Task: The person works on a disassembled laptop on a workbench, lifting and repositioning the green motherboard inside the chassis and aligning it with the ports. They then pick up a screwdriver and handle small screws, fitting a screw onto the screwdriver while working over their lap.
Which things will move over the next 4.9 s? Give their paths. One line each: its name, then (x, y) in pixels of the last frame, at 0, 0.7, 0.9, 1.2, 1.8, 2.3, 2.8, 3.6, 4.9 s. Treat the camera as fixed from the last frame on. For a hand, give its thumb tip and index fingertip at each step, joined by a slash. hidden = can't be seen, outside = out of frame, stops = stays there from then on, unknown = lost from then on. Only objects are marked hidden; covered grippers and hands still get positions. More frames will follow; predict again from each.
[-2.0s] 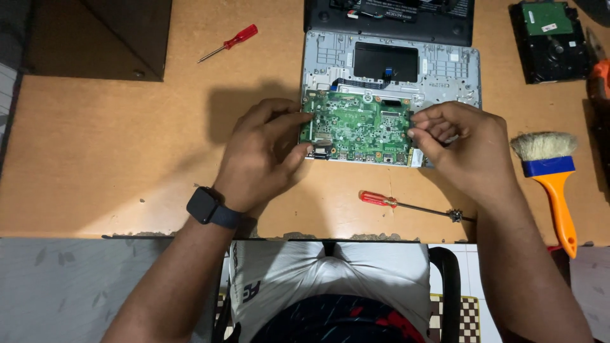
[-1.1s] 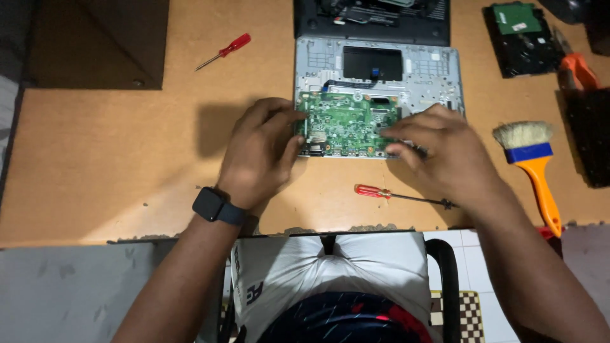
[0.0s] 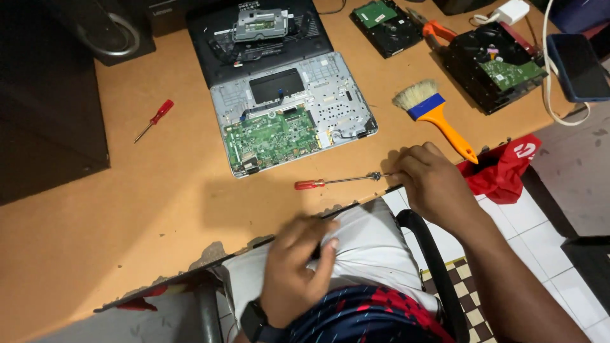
long red-handled screwdriver with screw magnet: (345, 179) (343, 280) (341, 275) (327, 267) (321, 254) (316, 244) (312, 216) (315, 216) (333, 216)
left hand: (331, 241)/(335, 226) (332, 301)/(335, 297) (336, 297)/(329, 296) (314, 291)/(312, 281) (307, 260)/(313, 264) (302, 244)/(301, 249) (316, 241)/(310, 219) (319, 240)/(314, 218) (338, 259)/(336, 253)
right hand: (395, 172)/(396, 173) (416, 223)/(406, 217) (415, 219)/(403, 214) (389, 229)/(397, 221) (370, 237)/(368, 228) (347, 267)/(349, 262) (353, 280)/(350, 273) (354, 280)/(349, 280) (363, 272)/(357, 273)

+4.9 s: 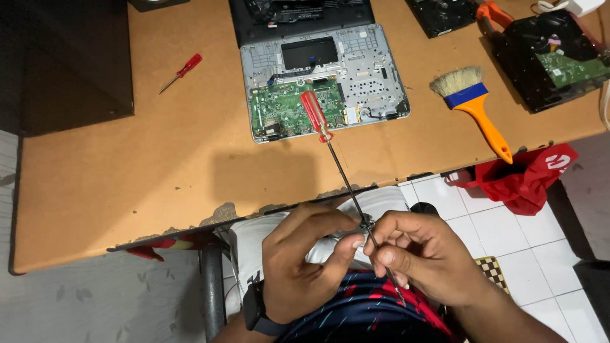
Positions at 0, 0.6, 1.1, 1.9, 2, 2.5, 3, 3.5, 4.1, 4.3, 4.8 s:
long red-handled screwdriver with screw magnet: (352, 193) (350, 194) (354, 195) (353, 187) (353, 190) (356, 180) (345, 187) (346, 188) (357, 172) (457, 171) (491, 193)
left hand: (355, 234)/(353, 227) (354, 231)/(353, 226) (354, 233)/(350, 230) (357, 229)/(355, 225) (358, 229)/(353, 226) (354, 231)/(349, 226) (352, 231)/(350, 224) (355, 221)/(350, 217) (341, 217)/(343, 214) (328, 215)/(333, 207) (356, 228)/(358, 225)
right hand: (376, 253)/(369, 253) (374, 254)/(370, 253) (374, 254)/(370, 253) (375, 257)/(370, 250) (373, 258)/(371, 250) (368, 255)/(374, 242) (363, 254)/(369, 243) (359, 246)/(368, 240) (361, 240)/(368, 228) (386, 228)/(389, 219) (419, 225)/(415, 220)

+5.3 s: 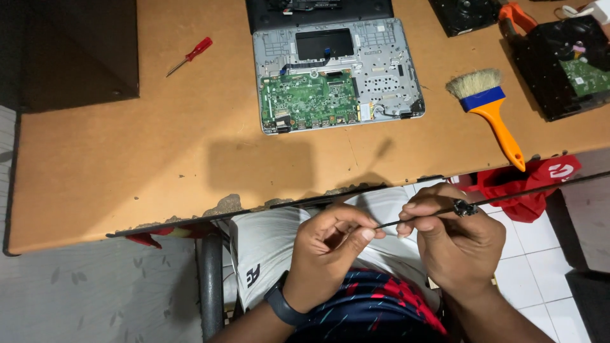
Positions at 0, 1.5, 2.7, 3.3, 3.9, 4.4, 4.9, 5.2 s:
long red-handled screwdriver with screw magnet: (500, 198) (392, 113) (335, 162) stops
left hand: (372, 231)/(372, 227) (348, 214)/(353, 201) (250, 74)/(263, 50) (345, 118)/(346, 102) (349, 127)/(351, 112) (350, 129)/(352, 120) stops
right hand: (420, 218)/(412, 211) (384, 183)/(383, 169) (395, 130)/(388, 114) (370, 125)/(364, 102) (369, 117)/(367, 98) (369, 119)/(365, 102) (368, 117)/(363, 98) (367, 120)/(361, 99)

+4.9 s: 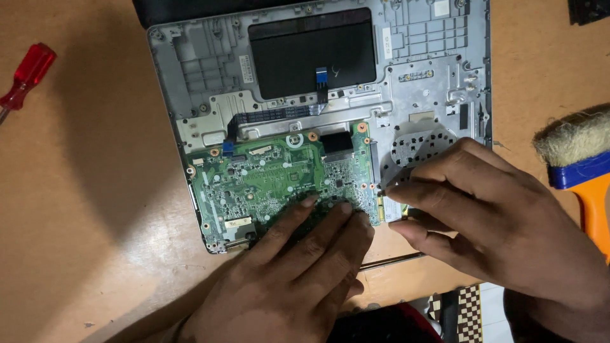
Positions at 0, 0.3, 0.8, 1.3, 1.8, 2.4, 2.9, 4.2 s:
left hand: (364, 289)/(369, 246) (363, 288)/(371, 244) (376, 288)/(370, 236) (373, 304)/(364, 230) (372, 307)/(367, 239) (361, 298)/(392, 295) outside outside
right hand: (397, 235)/(389, 191) (394, 233)/(386, 190) (393, 235)/(386, 193) (397, 229)/(394, 201) (389, 232)/(397, 205) (596, 236)/(593, 226) (468, 278)/(469, 270) outside

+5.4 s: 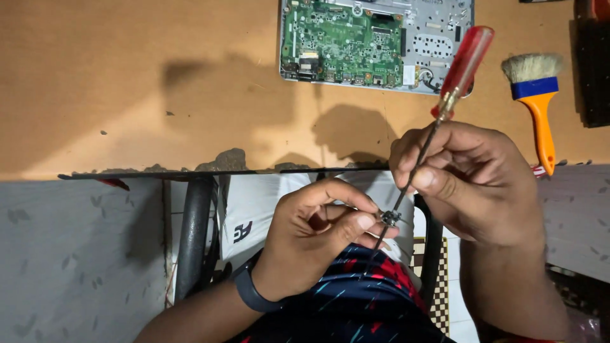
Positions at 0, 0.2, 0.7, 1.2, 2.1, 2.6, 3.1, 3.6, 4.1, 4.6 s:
long red-handled screwdriver with screw magnet: (419, 160) (422, 160) (447, 164) (455, 171) (456, 171) (459, 172) (476, 181) (471, 176) (473, 174) (465, 176)
left hand: (373, 219)/(372, 212) (372, 215)/(373, 209) (382, 220)/(381, 212) (380, 224)/(378, 213) (381, 222)/(380, 211) (387, 226)/(382, 213) (395, 228)/(388, 219) (396, 223)/(389, 218) (398, 222)/(392, 217) (395, 217)/(389, 212)
right hand: (416, 177)/(407, 169) (417, 178)/(416, 168) (437, 185)/(431, 176) (442, 183)/(441, 178) (442, 184)/(443, 174) (448, 184)/(445, 174) (461, 193)/(459, 189) (461, 189)/(456, 180) (462, 188)/(458, 179) (452, 188)/(446, 180)

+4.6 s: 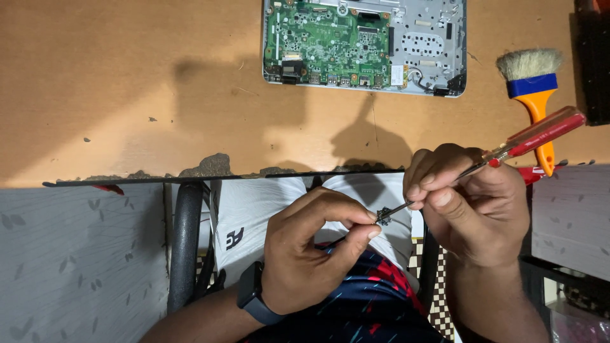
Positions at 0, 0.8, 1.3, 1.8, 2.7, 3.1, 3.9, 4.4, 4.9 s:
long red-handled screwdriver with screw magnet: (452, 181) (446, 178) (440, 169) (447, 168) (448, 172) (438, 171) (410, 154) (437, 141) (447, 135)
left hand: (376, 225)/(369, 220) (374, 218)/(368, 216) (375, 214)/(371, 214) (380, 212)/(377, 210) (372, 210)/(372, 209) (371, 209)/(371, 207) (363, 196)/(366, 192) (384, 173)/(387, 172) (390, 170)/(393, 167)
right hand: (434, 195)/(428, 186) (429, 191)/(424, 183) (424, 183)/(419, 172) (432, 182)/(426, 173) (430, 186)/(426, 176) (421, 183)/(419, 173) (401, 167)/(396, 158) (422, 158)/(417, 150) (431, 151)/(426, 141)

